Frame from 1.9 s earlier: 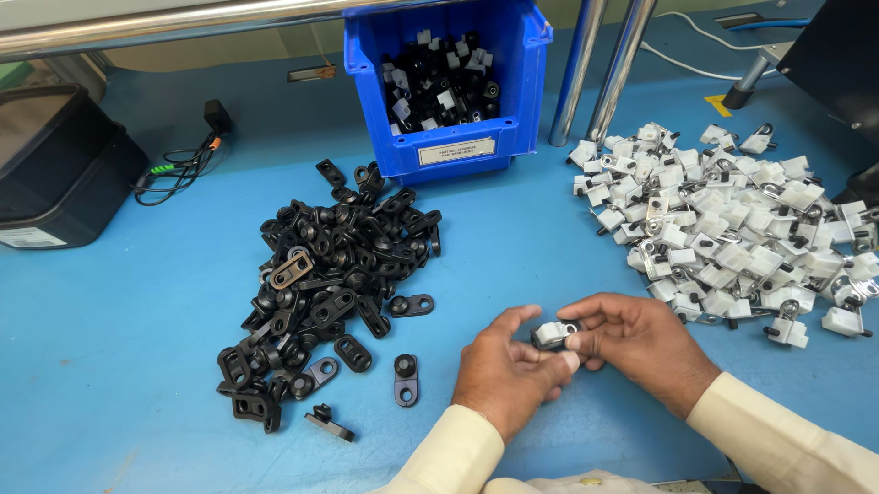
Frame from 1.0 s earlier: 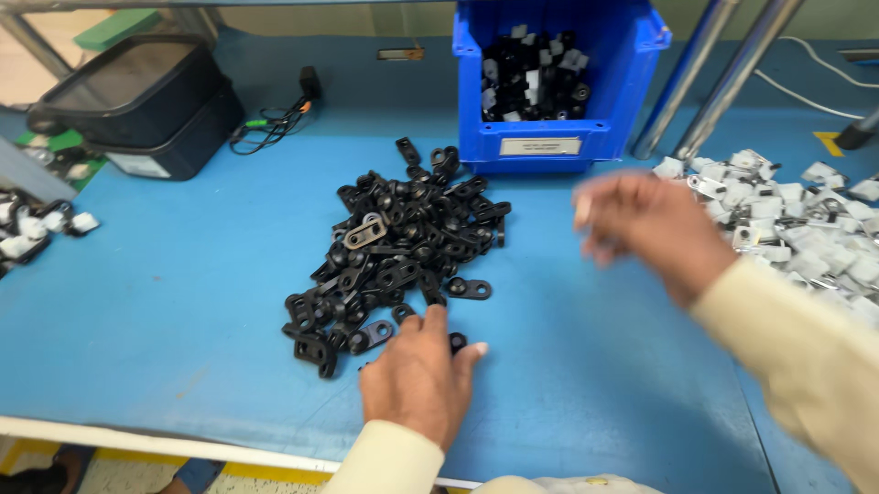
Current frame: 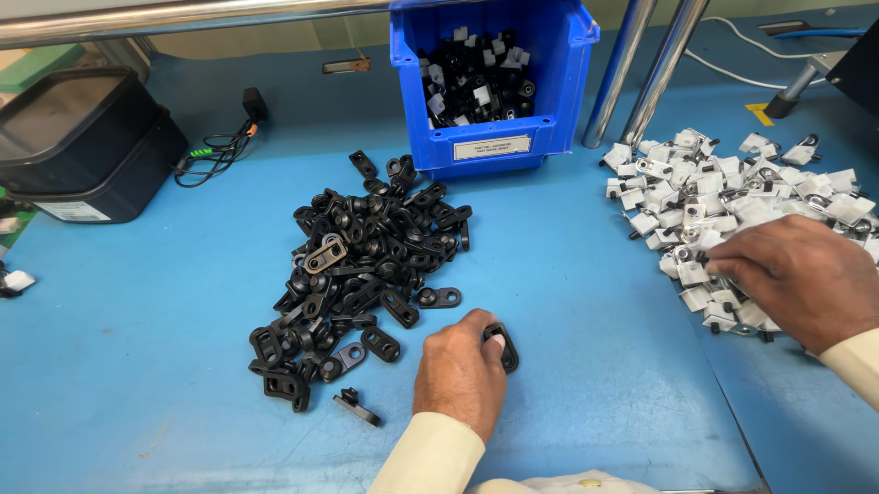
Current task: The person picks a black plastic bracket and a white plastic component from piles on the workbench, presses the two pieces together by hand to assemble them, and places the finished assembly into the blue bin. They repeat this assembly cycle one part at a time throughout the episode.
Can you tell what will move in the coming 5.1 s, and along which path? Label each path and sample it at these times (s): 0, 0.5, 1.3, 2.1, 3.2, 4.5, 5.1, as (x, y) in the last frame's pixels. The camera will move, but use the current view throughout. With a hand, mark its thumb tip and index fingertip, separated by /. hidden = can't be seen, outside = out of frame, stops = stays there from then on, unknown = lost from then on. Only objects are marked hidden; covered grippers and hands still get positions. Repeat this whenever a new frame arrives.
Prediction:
black plastic bracket: (503, 347) (502, 349) (505, 349) (566, 357) (561, 358) (545, 339) (541, 341)
white plastic component with metal tab: hidden hidden (600, 311) (566, 336) (548, 333) (545, 328) (539, 327)
left hand: (497, 339)/(490, 320) (495, 346)/(487, 329) (499, 347)/(482, 337) (553, 356)/(536, 369) (536, 340)/(529, 354) (555, 342)/(544, 364) (555, 353)/(537, 362)
right hand: (713, 267)/(714, 252) (704, 274)/(710, 255) (592, 321)/(599, 292) (568, 349)/(567, 320) (548, 345)/(543, 311) (543, 328)/(542, 326) (536, 323)/(552, 329)

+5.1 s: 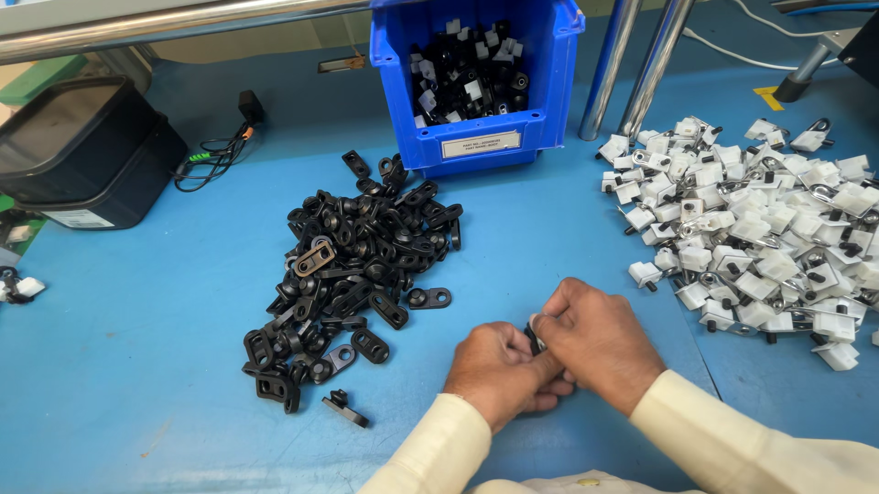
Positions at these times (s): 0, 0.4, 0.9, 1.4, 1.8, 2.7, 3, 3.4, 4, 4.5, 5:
black plastic bracket: (533, 339) (524, 336) (528, 338) (536, 346) (527, 346) (517, 335) (525, 332) (533, 330) (538, 346) (545, 358) (536, 345)
white plastic component with metal tab: (536, 324) (526, 325) (533, 330) (540, 336) (532, 339) (522, 331) (533, 327) (547, 330) (549, 339) (556, 348) (544, 333)
left hand: (552, 350)/(534, 359) (533, 344)/(516, 322) (540, 349)/(530, 316) (551, 362)/(544, 323) (539, 359)/(531, 324) (533, 344)/(524, 316) (540, 344)/(533, 310) (546, 351)/(524, 334) (539, 344)/(535, 340) (547, 352)/(543, 331) (552, 356)/(540, 366)
right hand: (532, 319)/(549, 326) (540, 316)/(550, 348) (546, 325)/(550, 351) (556, 322)/(558, 356) (551, 336)/(544, 339) (556, 320)/(541, 352) (548, 328)/(547, 354) (550, 324)/(552, 334) (551, 330)/(550, 326) (549, 333)/(559, 345) (541, 325)/(548, 336)

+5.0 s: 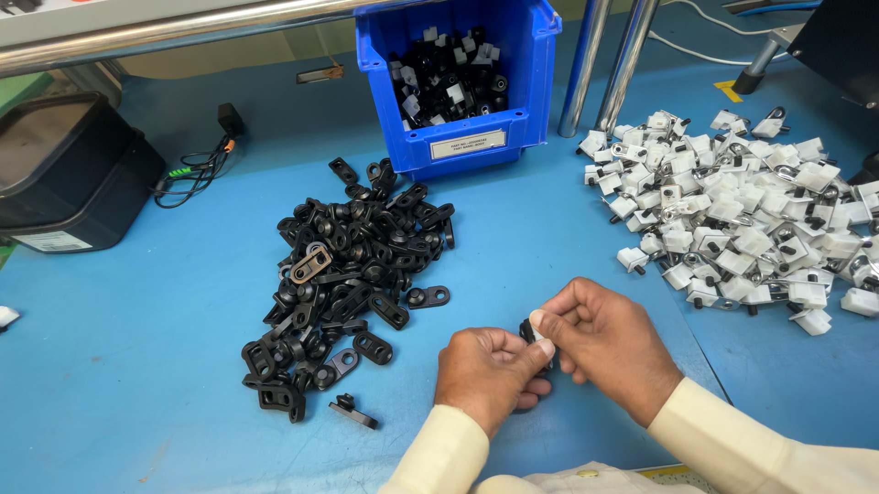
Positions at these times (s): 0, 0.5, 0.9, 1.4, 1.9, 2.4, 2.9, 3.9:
white plastic component with metal tab: (538, 325) (534, 327) (535, 340) (519, 328) (517, 324) (515, 324) (527, 337) (544, 330)
left hand: (547, 347)/(536, 358) (541, 347)/(541, 342) (545, 358)/(528, 324) (533, 343)/(522, 324) (534, 332)/(513, 317) (534, 330)/(512, 320) (539, 332)/(537, 338) (556, 331)/(551, 338)
right hand: (535, 317)/(542, 328) (549, 325)/(553, 351) (549, 330)/(553, 350) (543, 335)/(541, 351) (556, 312)/(541, 345) (551, 320)/(543, 342) (562, 304)/(551, 333) (571, 303)/(561, 326)

